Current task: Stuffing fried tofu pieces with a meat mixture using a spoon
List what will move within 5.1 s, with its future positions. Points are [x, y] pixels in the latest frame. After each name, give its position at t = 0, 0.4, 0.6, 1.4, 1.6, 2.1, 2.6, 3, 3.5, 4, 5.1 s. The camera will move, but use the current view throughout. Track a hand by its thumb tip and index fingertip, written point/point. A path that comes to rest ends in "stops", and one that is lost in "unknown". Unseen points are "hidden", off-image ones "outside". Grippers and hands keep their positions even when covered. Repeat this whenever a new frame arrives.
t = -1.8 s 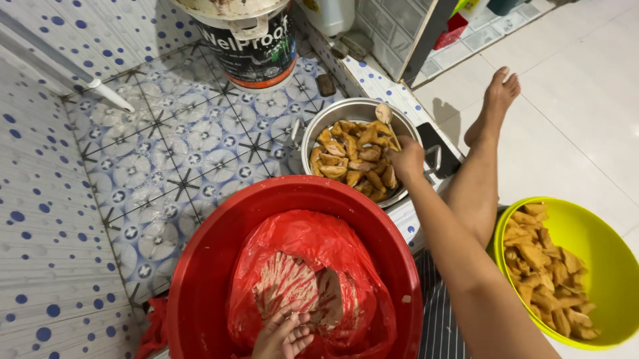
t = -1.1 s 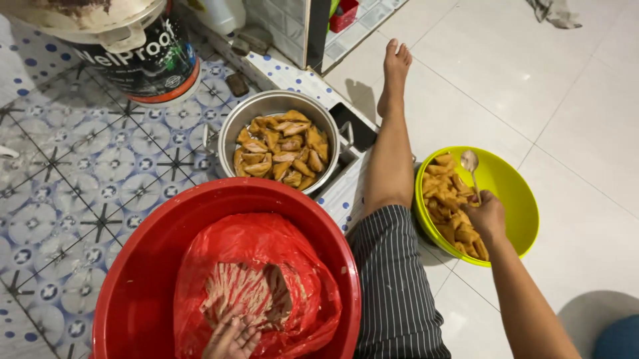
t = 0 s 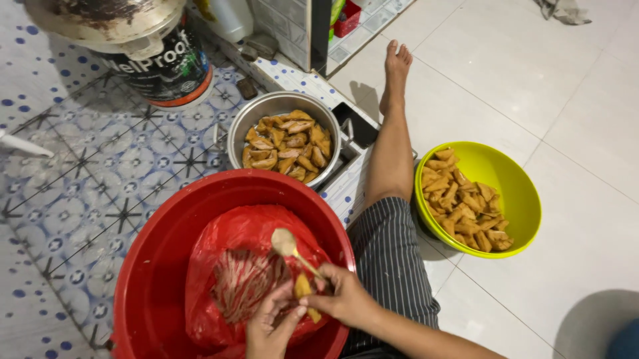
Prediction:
metal spoon: [297, 254] [283, 282] [278, 288] [244, 264] [246, 271] [251, 287] [256, 303] [245, 284] [252, 289] [263, 300] [277, 313]
fried tofu piece: [306, 296] [289, 332] [287, 340] [241, 311] [219, 304] [218, 304] [218, 305] [217, 303] [223, 301] [237, 304] [237, 302]
left hand: [301, 310]/[290, 283] [288, 341]/[281, 316] [290, 343]/[283, 325] [239, 320]/[239, 306] [220, 311]/[215, 299] [217, 310]/[212, 300] [216, 312]/[214, 301] [213, 312]/[213, 302] [217, 310]/[218, 308] [223, 315]/[227, 309] [232, 317]/[224, 299]
right hand: [303, 298]/[326, 290] [286, 332]/[311, 317] [287, 337]/[306, 324] [275, 280]/[267, 279] [290, 264]/[287, 268] [282, 270]/[285, 269] [269, 299]/[265, 294] [275, 281]/[268, 281] [292, 298]/[269, 290] [310, 306]/[279, 302] [310, 312]/[293, 308]

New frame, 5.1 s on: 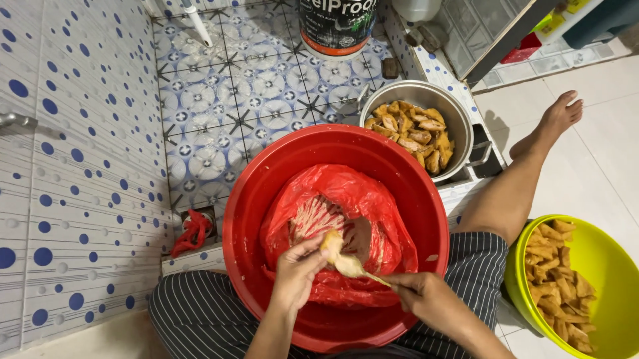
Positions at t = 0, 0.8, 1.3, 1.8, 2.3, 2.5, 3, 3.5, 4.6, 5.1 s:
metal spoon: [364, 273] hidden hidden [355, 239] [342, 247] [349, 254] [364, 251] [371, 222] [423, 154] [446, 142]
fried tofu piece: [332, 244] [319, 237] [314, 236] [310, 234] [318, 238] [318, 241] [324, 243] [336, 254] [418, 183] [439, 168]
left hand: [324, 254]/[321, 236] [315, 243]/[313, 233] [310, 240]/[308, 229] [305, 237]/[303, 230] [307, 242]/[313, 237] [306, 244]/[309, 243] [315, 248]/[316, 238] [327, 258]/[328, 249] [339, 228]/[354, 226] [324, 226]/[332, 223]
right hand: [398, 290]/[379, 278] [391, 250]/[384, 250] [348, 253]/[356, 244] [385, 245]/[373, 240] [381, 274]/[363, 254] [390, 281]/[369, 263] [398, 280]/[386, 258] [400, 255]/[390, 235] [426, 192]/[427, 179] [446, 166]/[454, 146]

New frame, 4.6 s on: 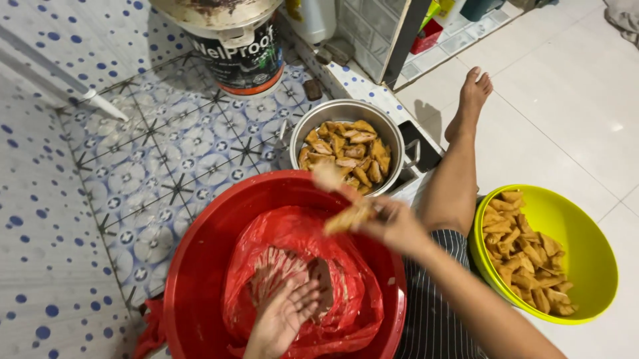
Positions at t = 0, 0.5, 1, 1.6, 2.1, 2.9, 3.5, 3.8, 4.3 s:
metal spoon: [342, 188] [379, 153] [506, 181] [515, 200] [411, 216] [316, 265] [300, 270] [296, 270] [279, 279]
fried tofu piece: [346, 219] [380, 180] stops
fried tofu piece: hidden hidden hidden hidden [397, 260] [312, 317] [304, 314] [303, 309] [295, 323]
left hand: [290, 283]/[306, 275] [280, 281]/[290, 273] [274, 284]/[281, 276] [275, 284]/[280, 277] [339, 300]/[328, 270] [320, 324]/[313, 298] [296, 320]/[294, 303] [296, 316]/[296, 304] [292, 324]/[294, 308]
right hand: [357, 226]/[354, 212] [385, 176]/[387, 154] [480, 207]/[491, 210] [503, 230]/[508, 232] [409, 261]/[432, 257] [318, 319]/[333, 308] [318, 315]/[322, 316] [313, 314]/[319, 311] [305, 318]/[307, 313]

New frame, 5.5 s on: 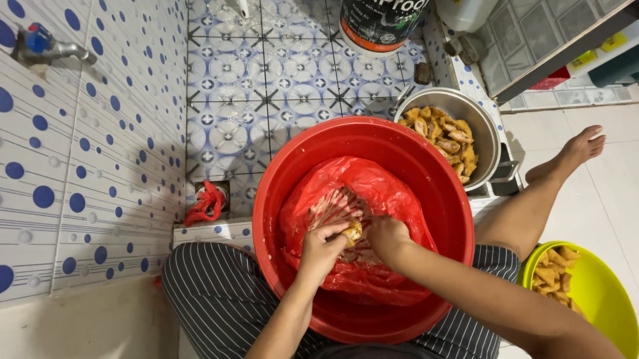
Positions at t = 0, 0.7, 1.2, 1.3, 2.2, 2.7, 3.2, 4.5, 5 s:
metal spoon: hidden [389, 240] [378, 233] [376, 234] [379, 253] [405, 241] [383, 254] [386, 264] [408, 252]
fried tofu piece: [351, 233] [349, 232] [355, 233] [357, 233] [357, 243] [353, 226] [362, 242] [366, 249] [357, 231]
left hand: [348, 239]/[349, 225] [347, 236]/[345, 221] [347, 237]/[346, 230] [349, 237]/[347, 230] [346, 240]/[347, 238] [345, 233]/[343, 218] [358, 241]/[354, 228] [352, 242]/[355, 238] [347, 230]/[347, 228]
right hand: [378, 237]/[379, 237] [414, 238]/[406, 239] [404, 260]/[395, 245] [400, 266]/[395, 245] [418, 285]/[403, 264] [430, 275]/[420, 251] [415, 278]/[401, 265] [419, 293]/[408, 278] [434, 287]/[429, 262]

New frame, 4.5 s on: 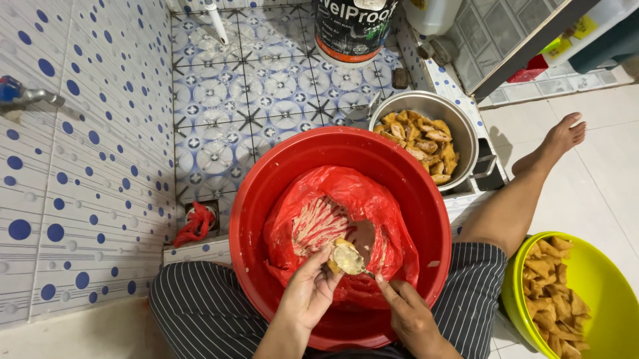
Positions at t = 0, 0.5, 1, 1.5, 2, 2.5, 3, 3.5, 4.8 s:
metal spoon: [362, 269] [381, 255] [372, 255] [380, 260] [372, 257] [404, 255] [386, 245] [369, 240] [455, 147]
fried tofu piece: [340, 255] [330, 239] [347, 256] [339, 252] [349, 252] [332, 242] [356, 266] [366, 275] [439, 171]
left hand: [326, 249]/[330, 245] [320, 239]/[320, 236] [340, 258]/[340, 249] [331, 250]/[331, 241] [338, 250]/[337, 246] [322, 241]/[324, 241] [350, 265]/[348, 255] [356, 263]/[367, 257] [341, 225]/[346, 220]
right hand: [398, 295]/[382, 281] [409, 289]/[400, 264] [411, 281]/[392, 258] [413, 289]/[398, 266] [402, 291]/[393, 273] [425, 296]/[420, 275] [418, 282]/[410, 257] [386, 269]/[378, 257] [449, 161]/[456, 155]

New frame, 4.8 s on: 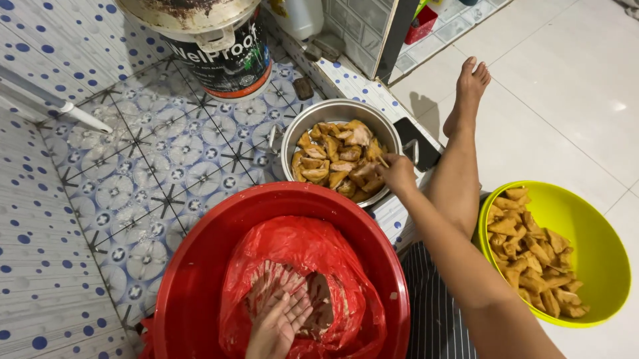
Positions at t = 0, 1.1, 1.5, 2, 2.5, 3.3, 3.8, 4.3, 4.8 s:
metal spoon: [373, 150] [540, 251] [548, 258] [534, 264] [561, 251] [339, 284] [328, 281] [304, 279] [291, 276]
fried tofu piece: hidden hidden hidden hidden [536, 278] [323, 328] [317, 326] [301, 326] [292, 328]
left hand: [286, 297]/[292, 285] [276, 298]/[278, 290] [279, 298]/[281, 288] [282, 300]/[287, 286] [306, 293]/[310, 292] [331, 335]/[324, 308] [318, 335]/[312, 308] [292, 333]/[293, 315] [287, 330]/[288, 321]
right hand: [374, 166]/[379, 156] [525, 269]/[539, 275] [542, 284]/[545, 280] [524, 297]/[538, 296] [520, 281]/[540, 284] [329, 338]/[352, 330] [332, 327]/[347, 330] [317, 328]/[325, 328] [310, 323]/[313, 320]

